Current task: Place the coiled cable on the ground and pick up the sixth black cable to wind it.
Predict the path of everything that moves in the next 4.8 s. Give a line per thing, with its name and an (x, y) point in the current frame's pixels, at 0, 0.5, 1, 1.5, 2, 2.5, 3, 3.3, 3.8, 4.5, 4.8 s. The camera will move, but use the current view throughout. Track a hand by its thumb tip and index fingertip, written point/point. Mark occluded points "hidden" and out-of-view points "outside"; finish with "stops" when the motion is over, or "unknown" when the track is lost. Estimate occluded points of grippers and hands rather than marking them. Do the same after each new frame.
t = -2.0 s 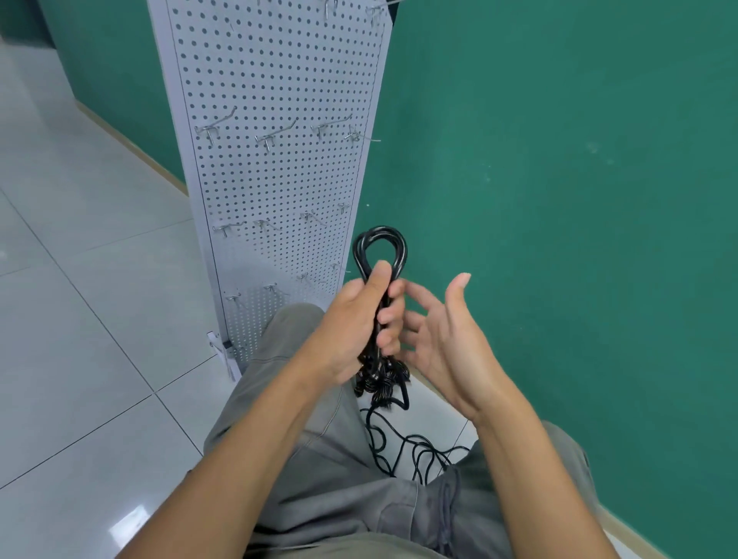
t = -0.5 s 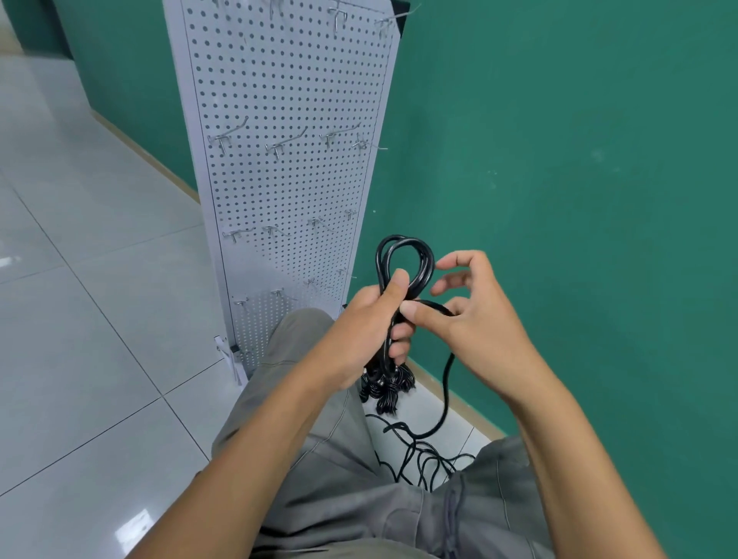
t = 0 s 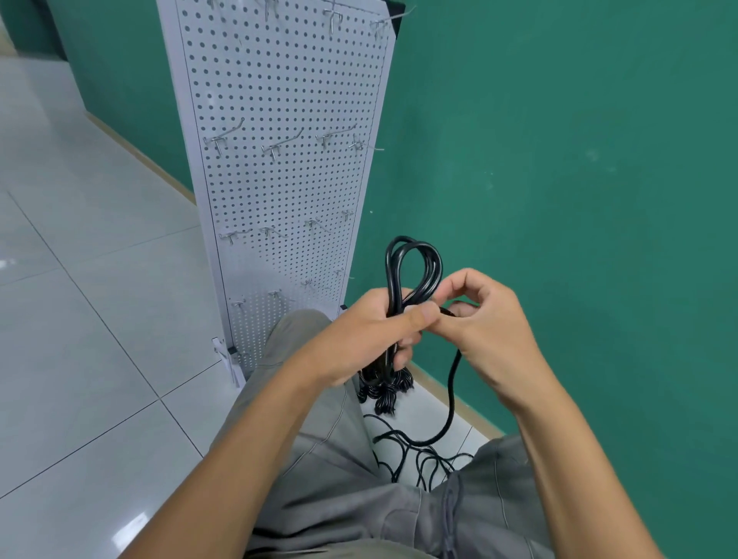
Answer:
black power cable: (401, 305) (382, 286) (408, 308) (411, 320) (407, 332) (423, 339) (434, 327) (431, 321) (365, 291) (300, 270) (366, 295)
left hand: (440, 300)/(443, 322) (400, 267)/(404, 300) (421, 298)/(443, 321) (435, 307)/(440, 339) (447, 308)/(446, 340) (456, 322)/(467, 347) (456, 315)/(459, 341) (456, 316)/(454, 348) (382, 267)/(382, 287) (313, 257)/(312, 281) (380, 285)/(376, 306)
right hand: (408, 310)/(434, 301) (460, 293)/(451, 304) (460, 244)/(426, 267) (427, 250)/(413, 244) (433, 255)/(412, 267) (450, 242)/(425, 274) (476, 225)/(438, 256) (468, 225)/(431, 252) (421, 290)/(359, 317) (370, 361)/(348, 349) (383, 321)/(388, 313)

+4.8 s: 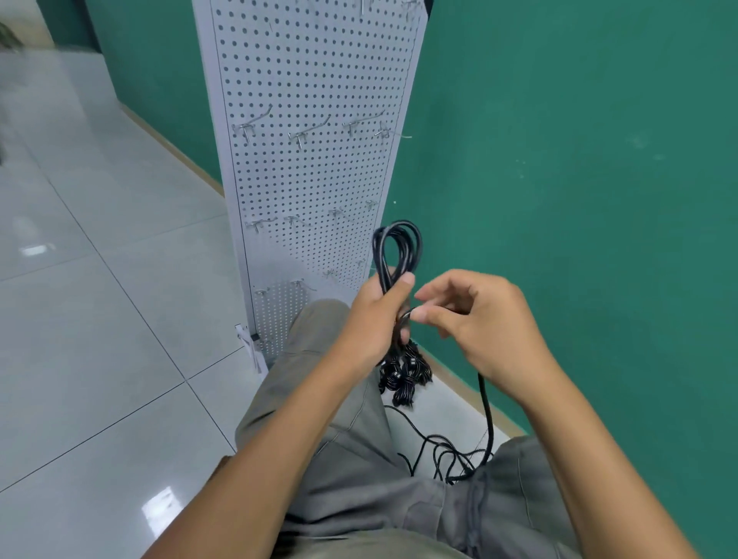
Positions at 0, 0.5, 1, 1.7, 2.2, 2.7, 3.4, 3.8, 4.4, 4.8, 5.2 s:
black power cable: (394, 286) (411, 290) (425, 292) (446, 308) (456, 319) (418, 288) (305, 258) (363, 284) (433, 314) (427, 303) (459, 329)
left hand: (408, 275)/(404, 297) (439, 278)/(429, 293) (463, 291)/(454, 322) (481, 306)/(467, 331) (491, 311)/(473, 344) (449, 269)/(438, 296) (309, 226)/(315, 254) (377, 256)/(378, 291) (455, 281)/(455, 329) (444, 272)/(444, 304) (493, 325)/(479, 349)
right hand: (411, 312)/(417, 304) (430, 297)/(456, 297) (484, 299)/(476, 309) (480, 237)/(468, 245) (481, 244)/(471, 257) (485, 267)/(430, 280) (402, 353)/(387, 352) (413, 322)/(381, 318) (445, 302)/(486, 299) (493, 305)/(489, 308) (504, 272)/(493, 297)

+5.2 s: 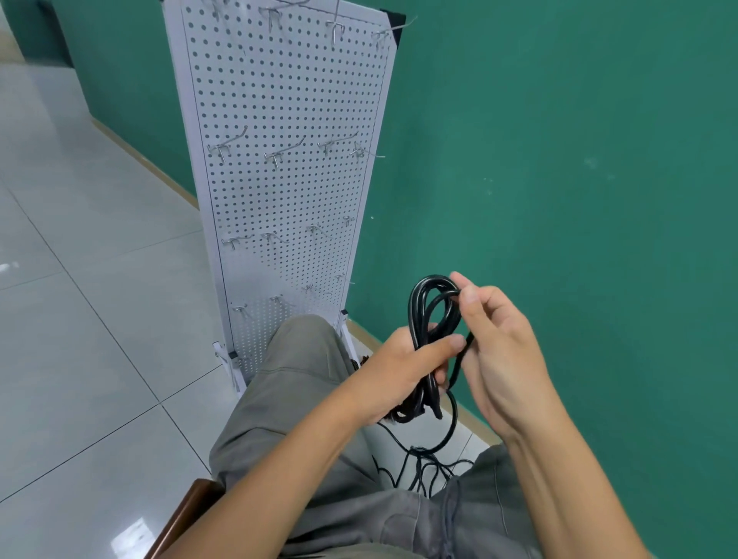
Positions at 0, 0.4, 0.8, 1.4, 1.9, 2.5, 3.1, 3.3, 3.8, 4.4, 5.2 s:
black power cable: (428, 342) (426, 344) (428, 345) (333, 298) (329, 299) (352, 309) (415, 339) (423, 339) (402, 327) (420, 341) (370, 309)
left hand: (460, 337)/(447, 361) (453, 344)/(448, 370) (455, 344)/(450, 358) (343, 265)/(347, 282) (334, 269)/(338, 284) (363, 285)/(365, 312) (408, 292)/(434, 343) (442, 305)/(460, 334) (429, 329)/(423, 330) (448, 339)/(451, 345) (383, 280)/(383, 309)
right hand: (467, 287)/(458, 311) (441, 269)/(437, 293) (456, 271)/(446, 261) (401, 355)/(391, 327) (386, 370)/(375, 379) (385, 380)/(363, 354) (407, 332)/(459, 305) (429, 320)/(458, 306) (473, 334)/(468, 339) (451, 280)/(434, 285) (424, 300)/(373, 319)

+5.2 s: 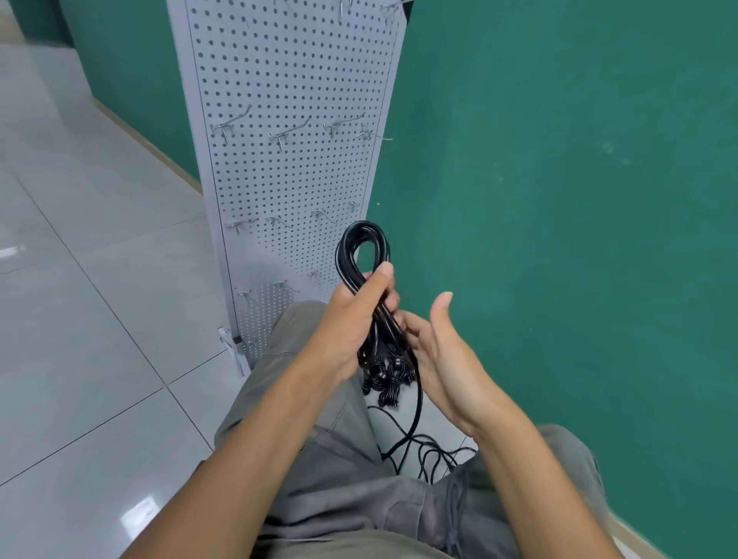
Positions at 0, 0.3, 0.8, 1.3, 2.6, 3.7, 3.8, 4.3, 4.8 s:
black power cable: (376, 294) (326, 280) (328, 283) (381, 299) (409, 327) (411, 325) (403, 316) (323, 283) (364, 295)
left hand: (390, 265)/(390, 294) (328, 247)/(339, 267) (336, 256)/(356, 289) (400, 270)/(402, 309) (444, 322)/(451, 321) (440, 318)/(436, 336) (431, 303)/(426, 324) (335, 255)/(343, 273) (381, 271)/(385, 299)
right hand: (433, 285)/(379, 304) (394, 331)/(366, 350) (388, 354)/(386, 370) (407, 307)/(432, 302) (451, 292)/(436, 296) (441, 264)/(418, 263) (448, 280)/(401, 288) (373, 367)/(373, 392) (404, 331)/(393, 321)

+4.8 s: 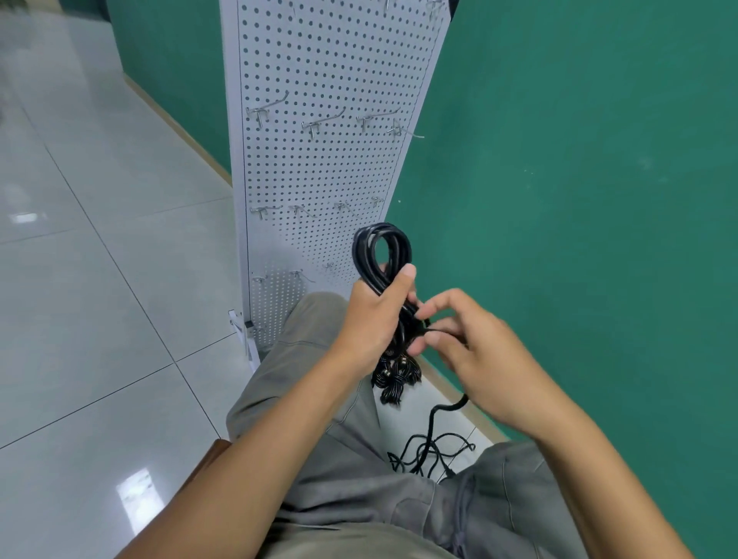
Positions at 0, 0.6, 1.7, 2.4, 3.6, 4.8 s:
black power cable: (391, 290) (447, 333) (427, 324) (434, 337) (367, 281) (416, 334)
left hand: (408, 269)/(411, 297) (446, 288)/(491, 325) (457, 341)/(449, 334) (465, 343)/(469, 340) (378, 254)/(383, 268) (446, 308)/(443, 344)
right hand: (429, 331)/(419, 320) (455, 331)/(478, 296) (490, 307)/(475, 316) (461, 269)/(445, 283) (419, 332)/(380, 363) (449, 348)/(447, 343)

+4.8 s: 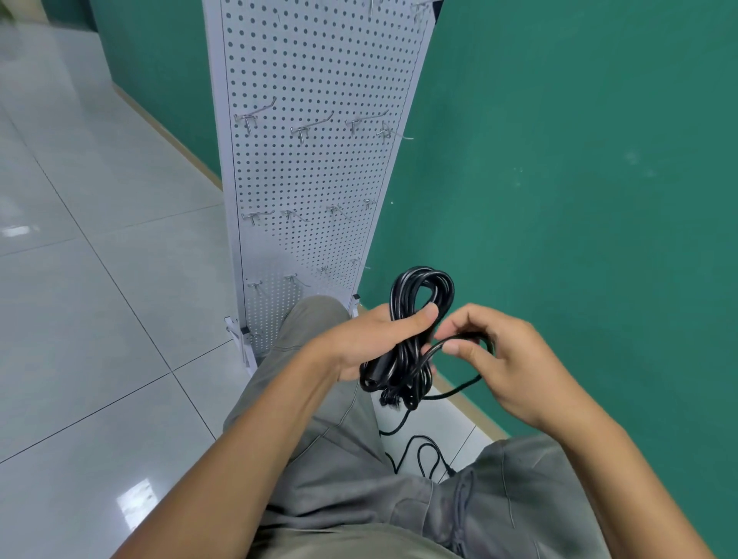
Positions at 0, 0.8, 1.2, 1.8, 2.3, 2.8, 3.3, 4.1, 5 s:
black power cable: (409, 334) (417, 336) (430, 353) (430, 343) (431, 335) (342, 271) (367, 291) (432, 338) (410, 322)
left hand: (438, 307)/(437, 344) (445, 348)/(435, 354) (454, 366)/(453, 371) (461, 342)/(468, 339) (464, 329)/(461, 338) (358, 247)/(371, 262) (384, 270)/(395, 293) (466, 312)/(477, 331) (436, 331)/(429, 334)
right hand: (442, 348)/(440, 342) (470, 350)/(473, 367) (497, 312)/(486, 332) (465, 267)/(451, 286) (488, 255)/(457, 246) (405, 343)/(373, 369) (416, 348)/(411, 336) (462, 332)/(472, 313) (505, 300)/(500, 312)

